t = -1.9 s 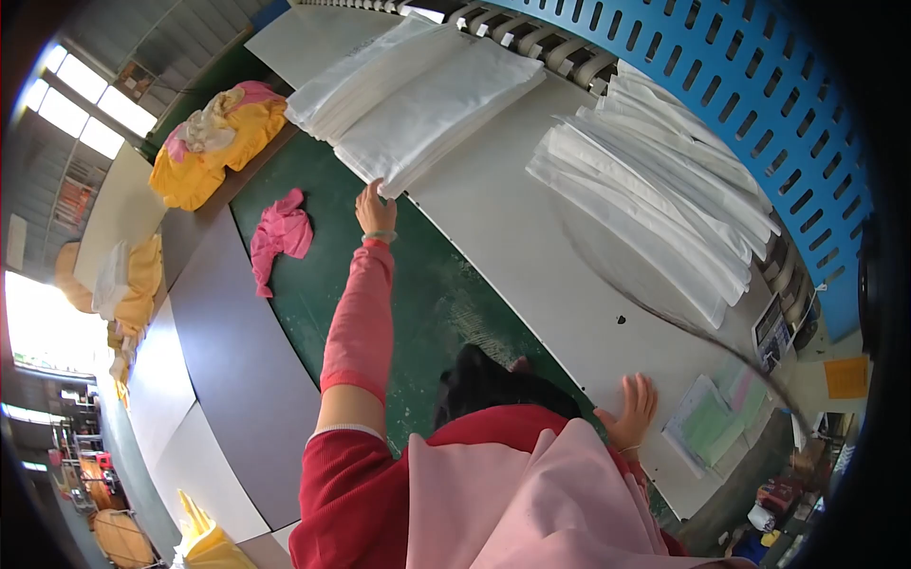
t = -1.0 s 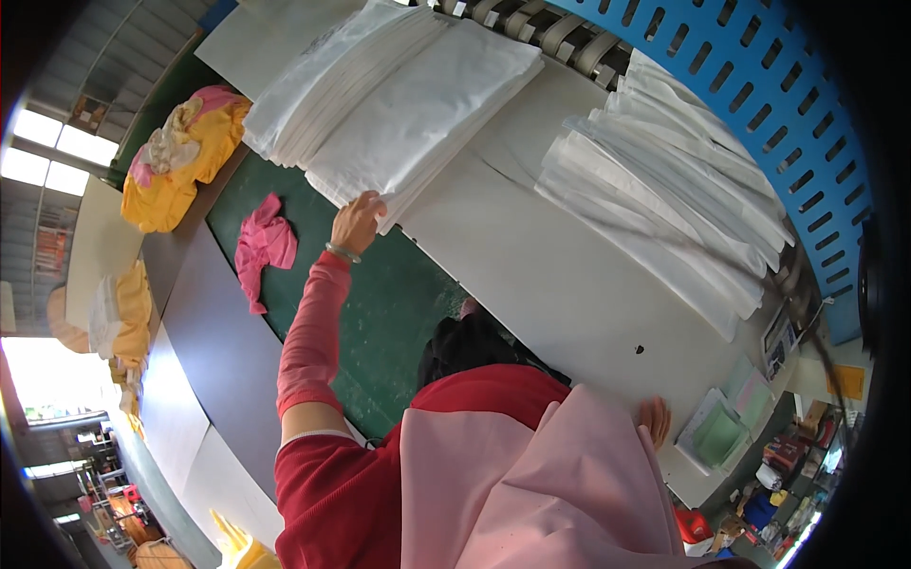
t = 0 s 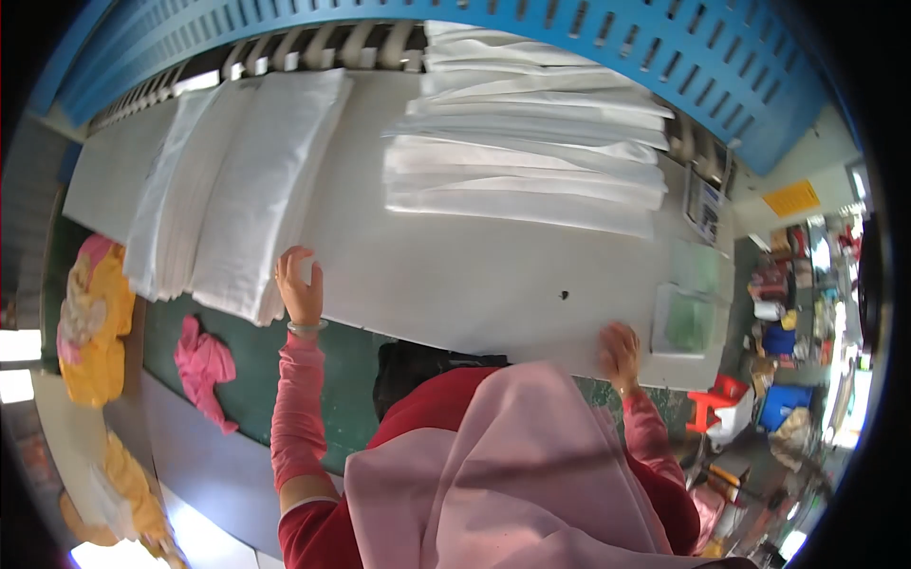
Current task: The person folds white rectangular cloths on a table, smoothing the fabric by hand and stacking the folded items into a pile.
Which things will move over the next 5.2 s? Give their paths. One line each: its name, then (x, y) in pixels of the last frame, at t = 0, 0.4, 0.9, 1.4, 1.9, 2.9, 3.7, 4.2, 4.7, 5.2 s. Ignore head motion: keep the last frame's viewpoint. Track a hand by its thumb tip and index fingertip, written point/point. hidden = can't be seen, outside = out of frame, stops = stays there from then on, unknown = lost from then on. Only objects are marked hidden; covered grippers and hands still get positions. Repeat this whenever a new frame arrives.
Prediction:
white rectangular cloth: (515, 208) (524, 209) (521, 196) (504, 282) (504, 282) hidden hidden hidden hidden hidden
white rectangular cloth: hidden (530, 187) (530, 187) (530, 187) (525, 190) (510, 275) (506, 280) (506, 280) (506, 280) hidden
white rectangular cloth: hidden hidden hidden hidden (544, 168) (544, 168) (521, 185) (541, 164) (533, 238) (504, 284)
left hand: (314, 265)/(309, 251) (407, 196)/(406, 197) (323, 181)/(327, 170) (339, 263)/(328, 238) (408, 168)/(405, 167) (405, 263)/(408, 238) (396, 178)/(396, 176) (363, 117)/(380, 125) (308, 251)/(309, 245) (417, 274)/(410, 236)
right hand: (605, 353)/(607, 334) (646, 227)/(647, 229) (718, 243)/(715, 237) (649, 306)/(653, 304) (648, 198)/(650, 206) (603, 291)/(619, 274) (642, 199)/(644, 190) (696, 186)/(690, 190) (698, 292)/(702, 305) (599, 295)/(619, 274)

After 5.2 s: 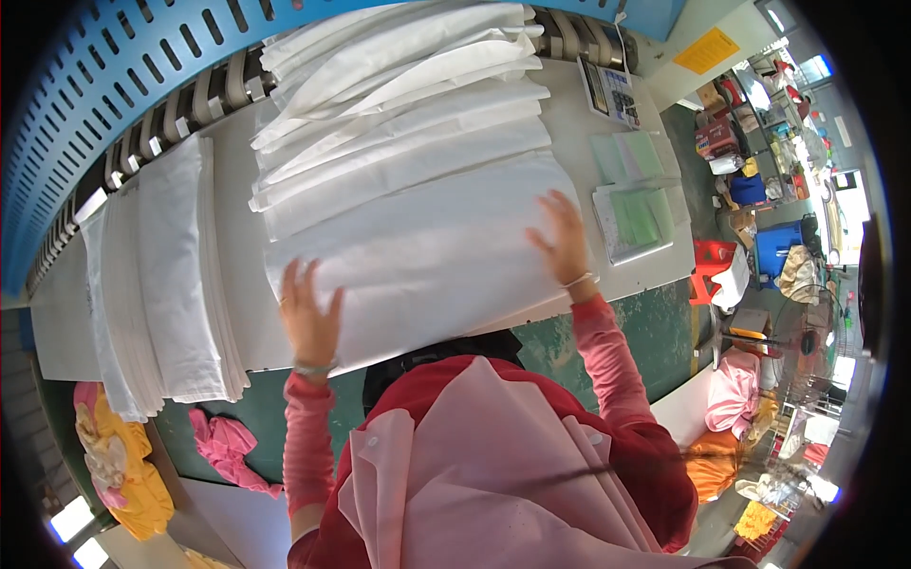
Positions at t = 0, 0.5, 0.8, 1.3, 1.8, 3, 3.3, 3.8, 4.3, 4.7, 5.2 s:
white rectangular cloth: (406, 174) (408, 172) (396, 162) (426, 256) (428, 265) (428, 265) hidden hidden hidden hidden hidden
white rectangular cloth: hidden hidden hidden (406, 137) (406, 137) (429, 226) (432, 262) (434, 246) (418, 249) (427, 255) (427, 255)
left hand: (340, 293)/(315, 262) (279, 227)/(258, 231) (242, 190)/(245, 191) (291, 371)/(291, 364) (355, 284)/(325, 246) (258, 349)/(255, 360) (292, 343)/(261, 306) (559, 332)/(549, 252) (518, 274)/(522, 264) (544, 324)/(550, 283) (261, 256)/(245, 240)
right hand: (531, 231)/(543, 200) (548, 140)/(560, 141) (551, 102)/(550, 105) (598, 264)/(607, 265) (509, 231)/(516, 191) (614, 242)/(614, 240) (589, 256)/(603, 266) (593, 263)/(604, 257) (513, 274)/(512, 246) (579, 215)/(585, 190) (564, 189)/(574, 171)

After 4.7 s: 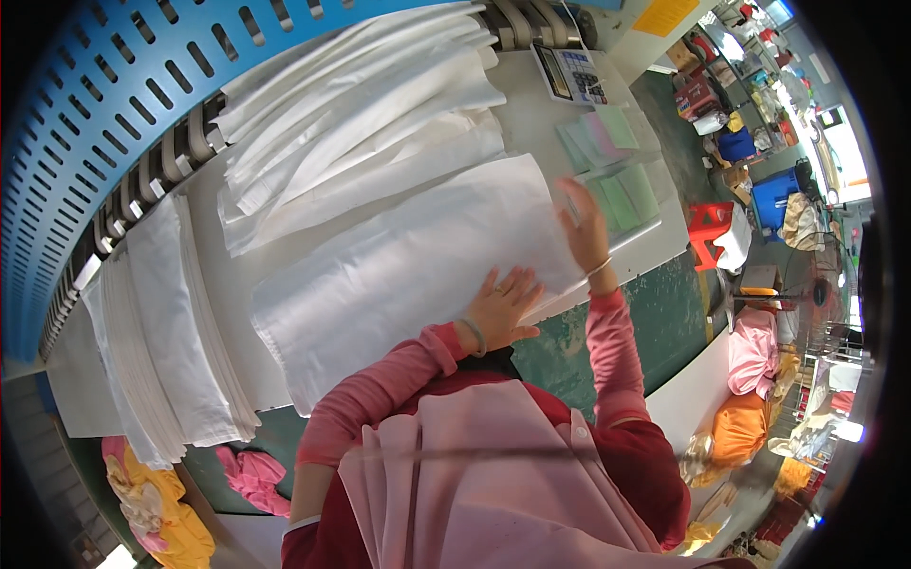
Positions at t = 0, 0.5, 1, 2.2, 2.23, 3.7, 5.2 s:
white rectangular cloth: (367, 188) (367, 188) (366, 201) (417, 278) (417, 278) hidden hidden
white rectangular cloth: hidden hidden hidden (363, 152) (363, 152) (413, 265) (412, 276)
white rectangular cloth: hidden hidden hidden hidden hidden (373, 143) (373, 168)
left hand: (535, 327)/(536, 285) (256, 297)/(239, 284) (252, 247)/(249, 242) (301, 378)/(281, 363) (304, 364)/(277, 343) (263, 391)/(249, 379) (268, 242)/(256, 242)
right hand: (554, 212)/(557, 185) (540, 185)/(549, 164) (497, 141)/(494, 133) (579, 258)/(589, 245) (571, 248)/(583, 226) (591, 240)/(602, 237) (499, 104)/(503, 93)

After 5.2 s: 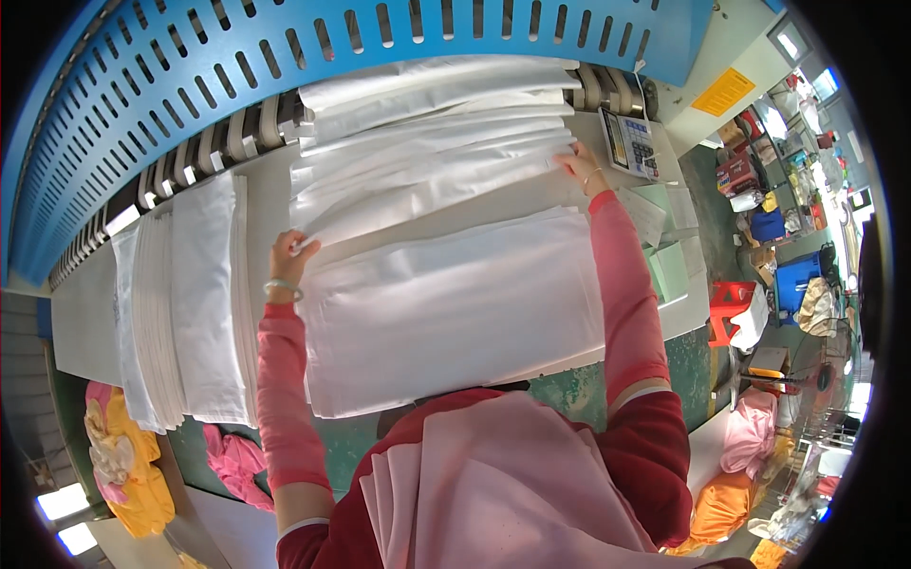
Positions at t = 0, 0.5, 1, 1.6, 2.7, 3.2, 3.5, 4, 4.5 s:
white rectangular cloth: (434, 196) (425, 184) (458, 284) (451, 311) (457, 310) (457, 310) (457, 310) hidden hidden
white rectangular cloth: hidden hidden (430, 184) (430, 184) (437, 183) (443, 205) (452, 266) (459, 306) (456, 307)
left hand: (318, 243)/(306, 240) (214, 225)/(204, 225) (270, 374)/(265, 370) (307, 413)/(307, 411) (309, 218)/(302, 216) (260, 222)/(264, 221) (236, 338)/(241, 331) (374, 327)/(352, 284) (287, 253)/(274, 245)
right hand: (558, 158)/(563, 148) (623, 141)/(622, 125) (640, 294)/(636, 280) (623, 339)/(612, 331) (564, 176)/(573, 173) (617, 162)/(616, 163) (648, 260)/(647, 252) (550, 291)/(564, 251) (595, 207)/(604, 191)

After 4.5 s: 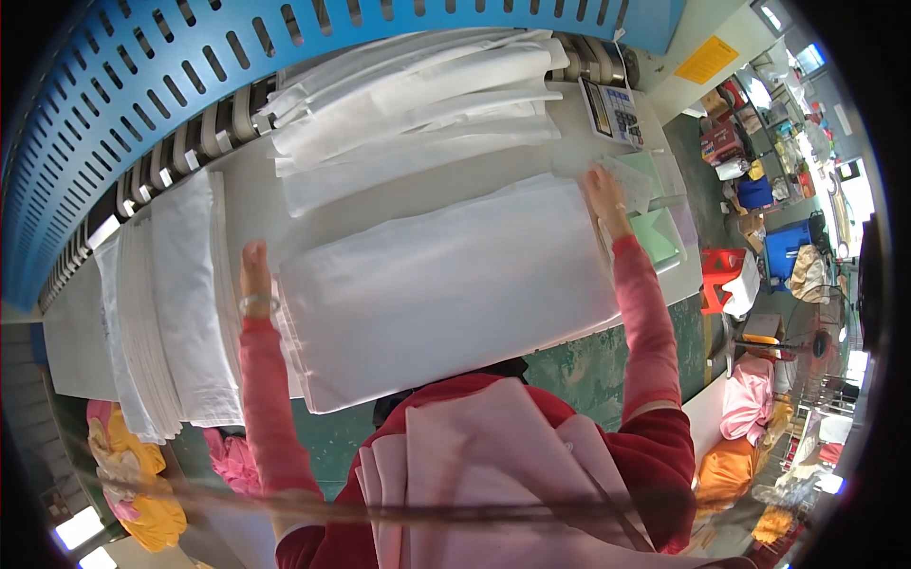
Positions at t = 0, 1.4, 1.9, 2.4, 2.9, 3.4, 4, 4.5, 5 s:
white rectangular cloth: hidden (433, 162) (433, 162) (431, 163) (434, 196) (445, 285) stops
white rectangular cloth: hidden hidden hidden hidden (454, 129) (454, 129) (454, 129) (454, 129) (387, 199)
left hand: (267, 248)/(254, 241) (311, 384)/(272, 345) (337, 302)/(301, 271) (305, 207)/(302, 212) (189, 276)/(184, 249) (310, 369)/(271, 326) (302, 237)/(278, 219) (297, 214)/(283, 209) (261, 254)/(253, 238)
right hand: (581, 178)/(589, 161) (611, 284)/(626, 275) (576, 224)/(589, 192) (558, 138)/(561, 141) (655, 155)/(656, 157) (601, 280)/(616, 265) (582, 229)/(603, 202) (549, 174)/(556, 148) (529, 149)/(520, 142)

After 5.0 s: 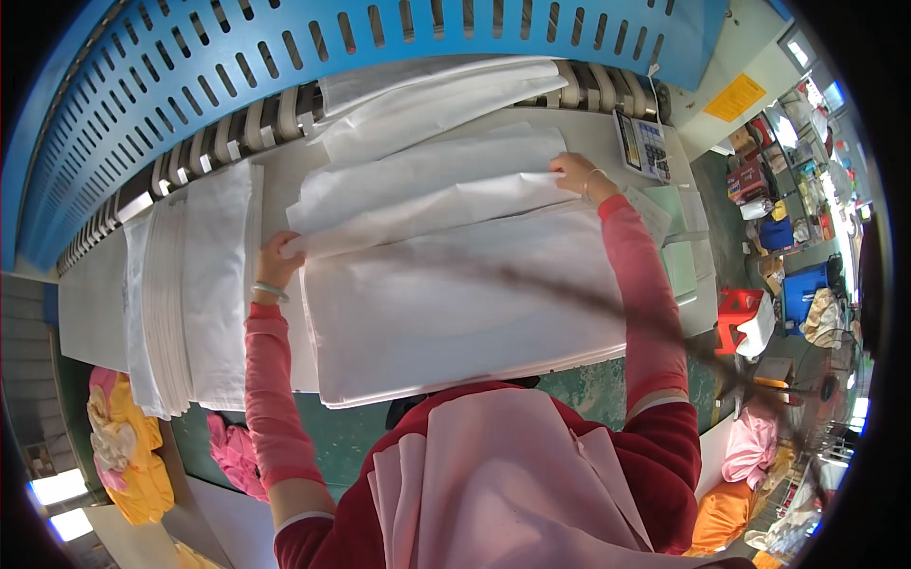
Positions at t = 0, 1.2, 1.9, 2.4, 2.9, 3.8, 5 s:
white rectangular cloth: (430, 206) (498, 272) (478, 293) (464, 304) (464, 304) hidden hidden
white rectangular cloth: (434, 111) (434, 111) (434, 111) (434, 111) (442, 194) (474, 284) (469, 300)
left hand: (296, 247)/(290, 231) (244, 345)/(235, 347) (418, 305)/(415, 269) (328, 267)/(296, 247) (328, 232)/(328, 235) (280, 355)/(272, 352) (313, 190)/(307, 195)
right hand: (562, 177)/(554, 169) (695, 268)/(691, 259) (544, 290)/(543, 251) (591, 262)/(607, 226) (575, 174)/(581, 172) (658, 306)/(654, 296) (584, 177)/(590, 178)

